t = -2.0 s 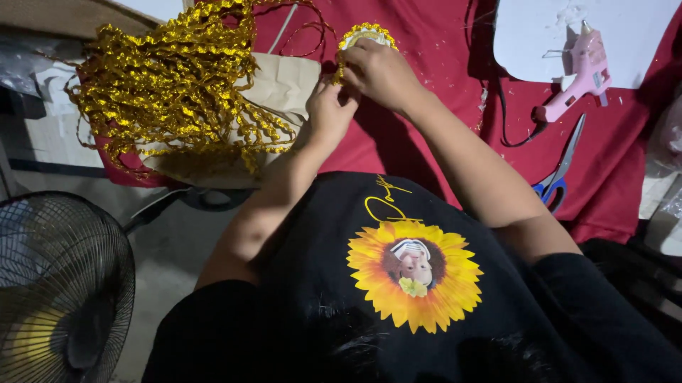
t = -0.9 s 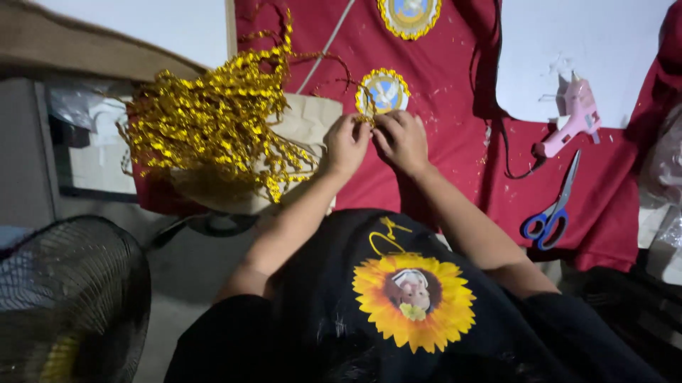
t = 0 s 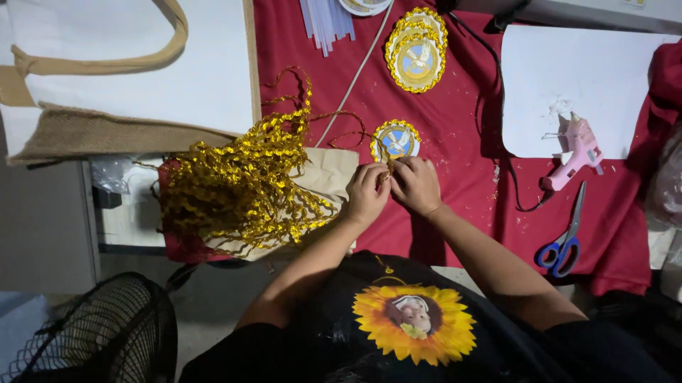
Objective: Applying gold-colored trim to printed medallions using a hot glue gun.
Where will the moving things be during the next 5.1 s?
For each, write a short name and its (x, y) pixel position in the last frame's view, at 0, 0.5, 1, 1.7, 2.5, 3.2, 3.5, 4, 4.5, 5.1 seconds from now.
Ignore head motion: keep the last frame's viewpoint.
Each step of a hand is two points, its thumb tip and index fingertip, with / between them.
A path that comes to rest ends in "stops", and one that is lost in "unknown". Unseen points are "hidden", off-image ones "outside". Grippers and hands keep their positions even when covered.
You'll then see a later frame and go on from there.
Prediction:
pink hot glue gun: (580, 149) (580, 149) (580, 149) (610, 143) (540, 165) (441, 173) (440, 170) stops
gold trim strand: (355, 116) (359, 116) (358, 126) (370, 140) (363, 133) stops
left hand: (385, 175)/(384, 170) (387, 172)/(384, 167) (378, 167)/(375, 164) (386, 173)/(383, 165) (374, 159)/(372, 153) (373, 163)/(372, 160) (376, 163)/(376, 161) (376, 160)/(372, 155) stops
right hand: (389, 178)/(392, 162) (392, 176)/(394, 161) (434, 167)/(431, 161) (586, 157)/(600, 159) (539, 181)/(535, 169) (439, 181)/(436, 184) (439, 179)/(438, 180) (441, 178)/(438, 181) (436, 177)/(436, 175) (437, 177)/(438, 174)

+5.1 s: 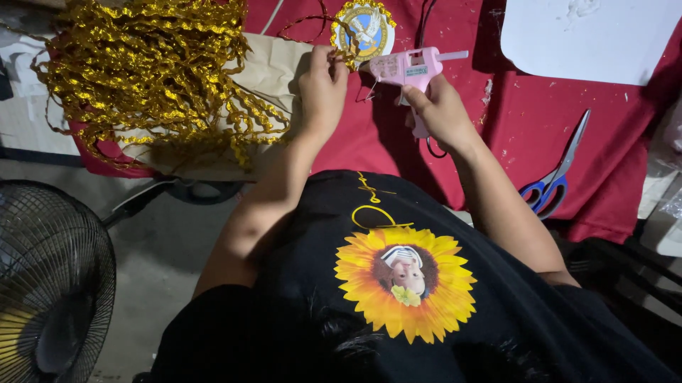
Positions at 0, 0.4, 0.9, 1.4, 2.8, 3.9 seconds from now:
pink hot glue gun: (411, 71) (413, 71) (419, 71) (428, 70) (443, 57) (436, 42)
right hand: (408, 88)/(409, 85) (410, 87)/(410, 84) (416, 87)/(416, 88) (423, 84)/(423, 84) (437, 70)/(434, 68) (431, 64)/(442, 61)

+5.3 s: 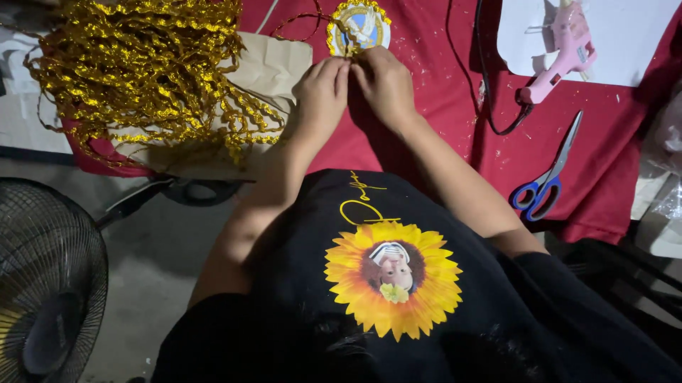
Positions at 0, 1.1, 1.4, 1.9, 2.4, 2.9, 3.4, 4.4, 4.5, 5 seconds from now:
gold trim strand: (326, 18) (350, 22) (359, 12) (359, 9) stops
left hand: (344, 66)/(343, 64) (351, 94)/(359, 69) (352, 94)/(361, 69) (353, 93)/(361, 68) (354, 93)/(365, 67) (358, 91)/(368, 64) (359, 88)/(372, 58) stops
right hand: (355, 66)/(360, 56) (401, 58)/(403, 49) (400, 55)/(402, 47) (395, 53)/(402, 45) (392, 50)/(403, 40) (395, 47)/(397, 35) (391, 45)/(394, 34) (390, 37)/(390, 23) (388, 37)/(388, 24) (383, 36)/(386, 23)

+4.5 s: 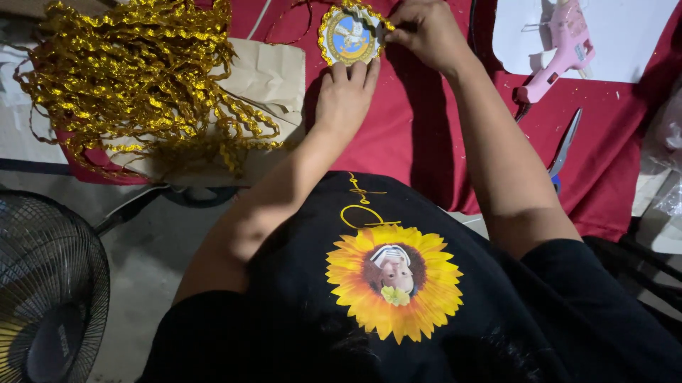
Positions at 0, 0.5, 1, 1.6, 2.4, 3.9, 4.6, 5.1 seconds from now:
gold trim strand: (354, 9) (356, 7) (358, 6) (361, 7) (371, 3) (308, 11) stops
left hand: (359, 88)/(373, 57) (360, 88)/(373, 57) (360, 87)/(374, 58) (361, 82)/(375, 52) (362, 81)/(376, 52) (367, 82)/(373, 59) (353, 85)/(348, 81) (356, 91)/(350, 85)
right hand: (389, 37)/(388, 24) (384, 36)/(387, 24) (385, 36)/(391, 21) (385, 33)/(389, 18) (383, 31)/(391, 15) (390, 40)/(383, 19) (381, 92)/(388, 87) (379, 92)/(381, 85)

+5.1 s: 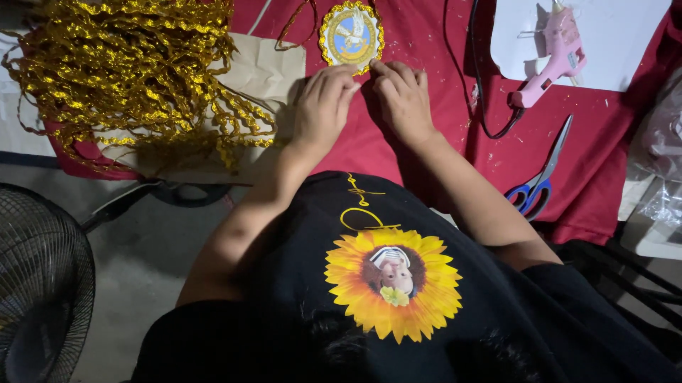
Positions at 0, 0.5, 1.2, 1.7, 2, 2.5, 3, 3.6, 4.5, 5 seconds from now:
left hand: (354, 86)/(349, 80) (361, 111)/(362, 100) (361, 112)/(362, 100) (363, 112)/(363, 100) (362, 111)/(363, 100) (366, 110)/(361, 104) (368, 107)/(368, 95) stops
right hand: (376, 90)/(378, 82) (384, 78)/(389, 75) (374, 70)/(373, 62) (381, 56)/(384, 49) (519, 2)/(504, 8) (415, 83)/(417, 77) (381, 94)/(383, 76) (390, 84)/(389, 66) (416, 43)/(420, 42) (385, 75)/(390, 70)

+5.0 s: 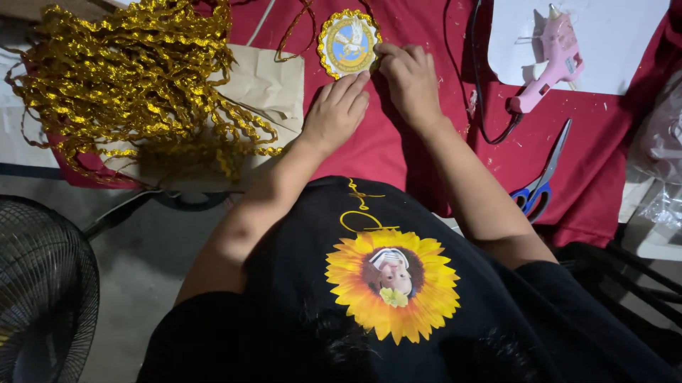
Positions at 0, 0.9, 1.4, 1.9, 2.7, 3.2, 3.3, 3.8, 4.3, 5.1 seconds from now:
round eagle medallion with gold edge: (350, 45) (350, 45) (350, 45) (350, 45) (353, 42) (348, 46) (353, 45) (397, 82) (394, 99) (387, 96)
gold trim strand: (307, 6) (307, 6) (307, 6) (307, 6) (307, 6) outside outside (339, 17) outside outside
left hand: (364, 103)/(363, 94) (365, 104)/(363, 92) (364, 103)/(363, 93) (363, 106)/(360, 96) (342, 42)/(340, 35) (354, 24)/outside (352, 22)/outside (375, 45)/outside (401, 68)/(412, 9) (388, 55)/(390, 16)
right hand: (381, 71)/(386, 67) (400, 56)/(400, 53) (385, 64)/(386, 61) (379, 70)/(383, 67) (411, 46)/(406, 44) (415, 42)/(411, 38) (418, 39)/(413, 27) (420, 52)/(413, 47) (411, 72)/(410, 64) (399, 73)/(402, 71)

